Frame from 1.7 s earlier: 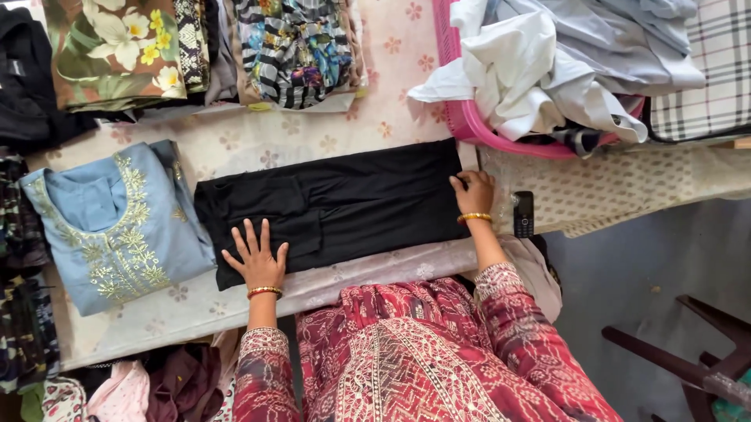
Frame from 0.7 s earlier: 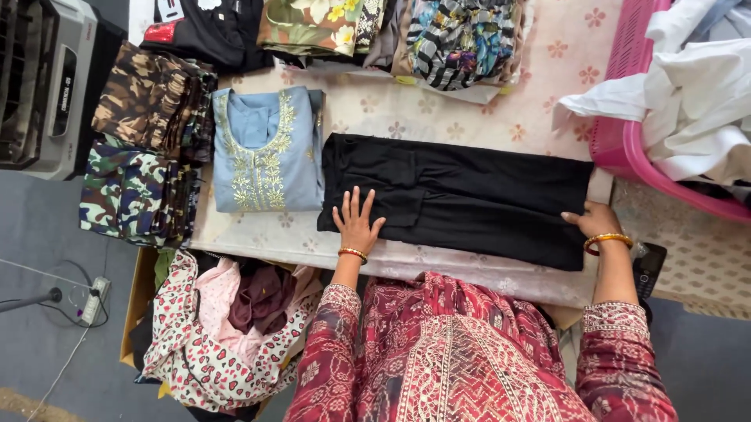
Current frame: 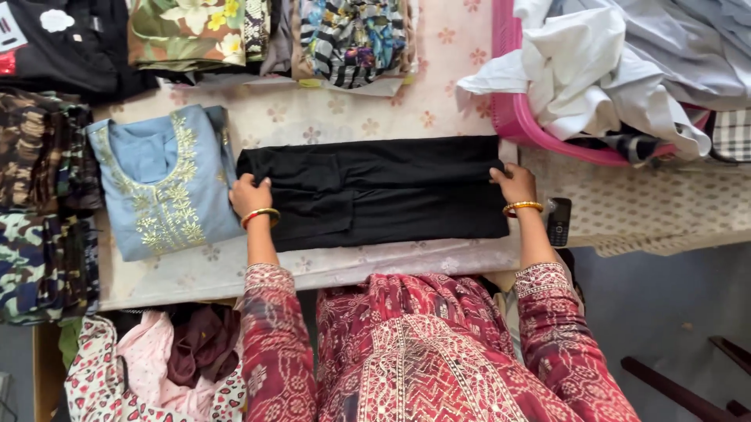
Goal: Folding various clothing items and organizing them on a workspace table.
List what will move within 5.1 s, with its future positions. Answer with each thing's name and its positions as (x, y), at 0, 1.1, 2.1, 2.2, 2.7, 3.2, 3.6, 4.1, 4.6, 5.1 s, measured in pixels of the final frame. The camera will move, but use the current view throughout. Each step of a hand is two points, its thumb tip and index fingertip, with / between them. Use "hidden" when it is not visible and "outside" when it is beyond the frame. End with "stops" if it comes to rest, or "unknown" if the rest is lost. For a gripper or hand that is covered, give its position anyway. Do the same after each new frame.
black T-shirt: (375, 191) (371, 199) (369, 199) (367, 198) (365, 202) (373, 199) (374, 203) (379, 206) (372, 204) (369, 203)
pink laundry basket with clothes: (604, 73) (604, 73) (604, 73) (604, 73) (602, 66) (613, 56) (608, 69) stops
left hand: (267, 182)/(251, 178) (276, 199)/(248, 170) (283, 200)/(264, 173) (278, 196)/(263, 175) (291, 201)/(264, 175) (291, 201)/(266, 178) (281, 188)/(254, 170) (276, 187)/(251, 164) (330, 215)/(318, 185) (334, 210)/(337, 188)
right hand: (490, 172)/(496, 173) (483, 167)/(502, 155) (486, 164)/(494, 138) (483, 159)/(499, 135) (497, 141)/(506, 142) (576, 163)/(585, 160) (503, 173)/(509, 167) (500, 147)/(504, 137) (482, 193)/(481, 172) (501, 193)/(496, 182)

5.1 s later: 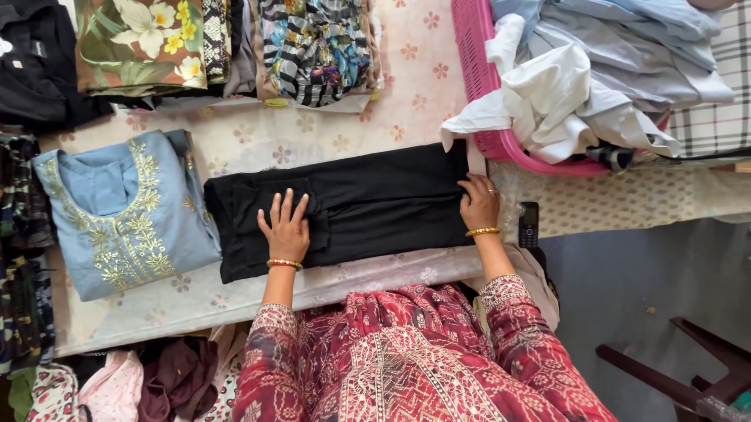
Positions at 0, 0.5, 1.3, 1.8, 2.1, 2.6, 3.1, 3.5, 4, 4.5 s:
black T-shirt: (340, 210) (346, 208) (369, 202) (350, 208) (309, 210) (309, 214) (312, 213) (313, 217) (306, 223) (303, 222)
left hand: (305, 220)/(307, 197) (341, 212)/(336, 210) (349, 230)/(339, 202) (349, 230)/(345, 215) (257, 245)/(272, 225) (299, 253)/(274, 240) (297, 252)/(281, 232) (285, 240)/(285, 234) (289, 242)/(290, 236) (271, 224)/(272, 224)
right hand: (468, 193)/(464, 183) (472, 195)/(479, 191) (464, 174)/(483, 169) (409, 187)/(425, 173) (278, 235)/(279, 210) (260, 199)/(242, 179) (284, 203)/(263, 189) (291, 226)/(275, 221) (280, 231)/(264, 235) (273, 211)/(262, 215)

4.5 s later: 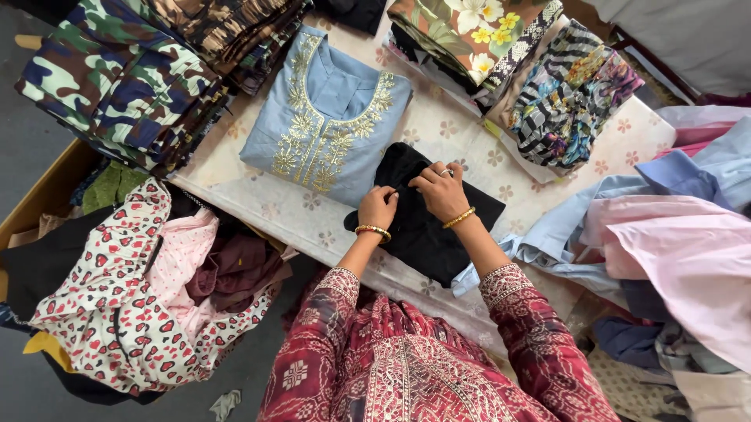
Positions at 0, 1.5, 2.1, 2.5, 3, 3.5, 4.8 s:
black T-shirt: (429, 215) (426, 216) (488, 181) (476, 210) (441, 224) (447, 213) (446, 203)
left hand: (397, 193)/(394, 193) (378, 224)/(352, 208) (429, 154)/(427, 139) (394, 233)/(414, 237) (372, 239)/(376, 227) (385, 213)/(385, 198) (432, 186)/(449, 163)
right hand: (422, 189)/(413, 185) (407, 175)/(402, 147) (527, 175)/(546, 158) (487, 274)/(489, 259) (451, 273)/(465, 268) (462, 250)/(478, 239) (446, 194)/(464, 173)

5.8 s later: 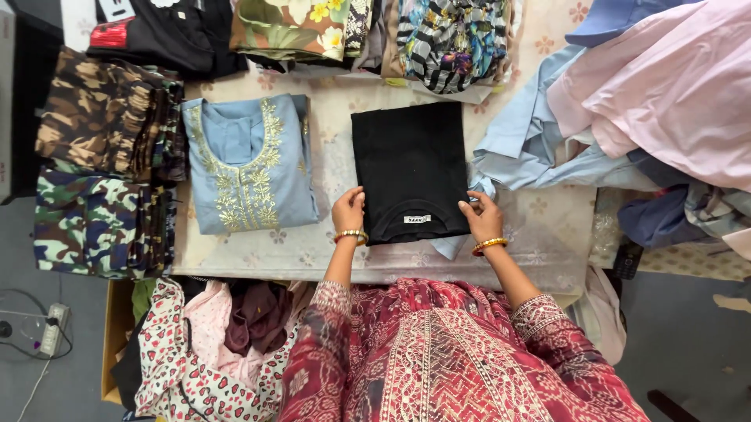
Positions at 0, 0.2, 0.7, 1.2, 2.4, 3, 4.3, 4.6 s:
left hand: (360, 193)/(362, 188) (366, 186)/(364, 187) (374, 183)/(374, 193) (364, 192)/(367, 202) (369, 166)/(362, 169) (392, 189)/(384, 158) (382, 213)/(366, 200) (386, 216)/(362, 181)
right hand: (461, 202)/(468, 192) (463, 204)/(469, 197) (459, 206)/(464, 200) (467, 204)/(466, 207) (463, 190)/(474, 181) (450, 201)/(458, 173) (447, 203)/(455, 187) (454, 215)/(465, 162)

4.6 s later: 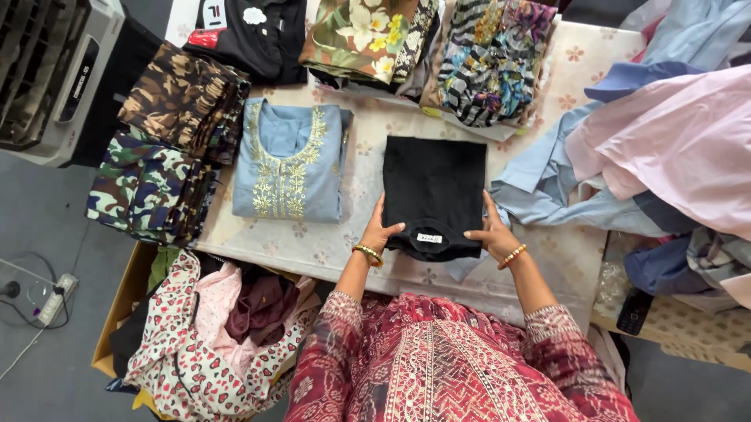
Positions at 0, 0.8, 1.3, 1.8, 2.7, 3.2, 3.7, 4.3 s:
black T-shirt: (433, 197) (412, 184) (403, 206) (403, 203) stops
folded blue embroidered kurta stack: (291, 162) (291, 162) (291, 162) (291, 162) (291, 162) (291, 162) (303, 167) (315, 190)
left hand: (404, 226)/(388, 192) (369, 219)/(368, 177) (364, 239)/(368, 209) (354, 236)/(359, 217) (390, 246)/(396, 221) (391, 250)/(398, 222) (261, 169)/(248, 157) (274, 192)/(280, 185)
right hand: (468, 236)/(485, 193) (447, 245)/(465, 191) (429, 261)/(436, 216) (436, 258)/(443, 222) (397, 259)/(403, 227) (395, 256)/(400, 224) (342, 197)/(354, 176) (339, 192)/(344, 180)

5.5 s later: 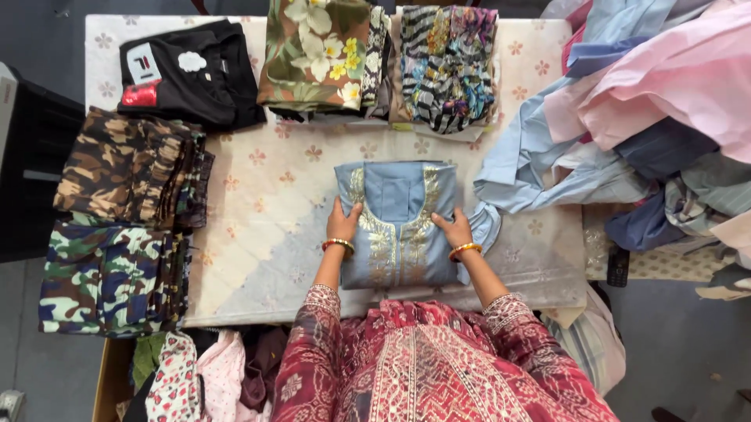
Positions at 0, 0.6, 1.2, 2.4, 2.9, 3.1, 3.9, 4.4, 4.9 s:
folded blue embroidered kurta stack: (397, 225) (396, 230) (401, 229) (293, 222) (287, 222) (287, 222) (291, 221) stops
left hand: (360, 206)/(345, 196) (362, 235)/(344, 232) (363, 239)/(355, 224) (277, 229)/(245, 205) (324, 238)/(303, 207) (326, 212)/(312, 190) (340, 172)/(347, 158) (343, 183)/(345, 168) (342, 181)/(341, 162)
right hand: (433, 214)/(444, 211) (435, 238)/(449, 226) (443, 238)/(433, 237) (344, 226)/(365, 190) (336, 191)/(353, 160) (354, 182)/(367, 161) (336, 196)/(354, 162) (339, 205)/(358, 172) (343, 217)/(353, 201)

